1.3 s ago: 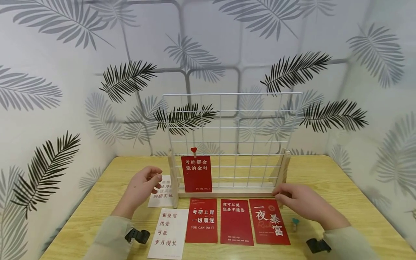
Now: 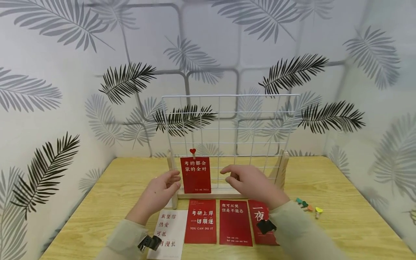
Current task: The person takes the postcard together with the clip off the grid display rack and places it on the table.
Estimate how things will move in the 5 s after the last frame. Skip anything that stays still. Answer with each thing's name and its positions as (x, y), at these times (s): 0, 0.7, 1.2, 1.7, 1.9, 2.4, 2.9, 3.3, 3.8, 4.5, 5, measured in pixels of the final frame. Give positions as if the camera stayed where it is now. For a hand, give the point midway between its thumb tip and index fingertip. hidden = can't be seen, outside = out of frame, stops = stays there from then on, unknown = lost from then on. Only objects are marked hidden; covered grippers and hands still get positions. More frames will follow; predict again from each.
red postcard with white text: (196, 175) (196, 175) (196, 175) (199, 177) (199, 177) (199, 179) (196, 180) (193, 179) (184, 180) (165, 184) (150, 189)
wooden clip with red heart: (193, 152) (193, 152) (193, 153) (193, 152) (193, 151) (194, 152) (197, 151) (203, 151) (218, 156) (254, 172) (277, 180)
left hand: (185, 173) (189, 175) (187, 172) (189, 170) (189, 169) (188, 168) (186, 169) (183, 169) (175, 169) (158, 172) (144, 177)
right hand: (223, 173) (201, 157) (196, 152) (194, 149) (195, 149) (196, 149) (199, 148) (203, 147) (218, 151) (252, 166) (273, 173)

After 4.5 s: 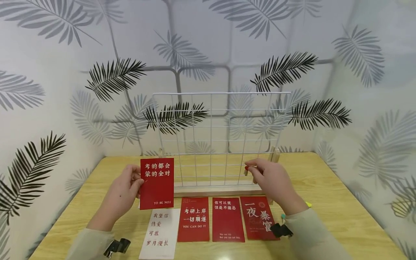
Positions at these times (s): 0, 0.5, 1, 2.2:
red postcard with white text: (157, 183) (142, 189) (130, 195) (116, 211)
wooden clip with red heart: (246, 170) (268, 176) (284, 189) (293, 217)
left hand: (150, 172) (135, 177) (124, 183) (114, 196)
right hand: (244, 164) (264, 170) (279, 182) (286, 208)

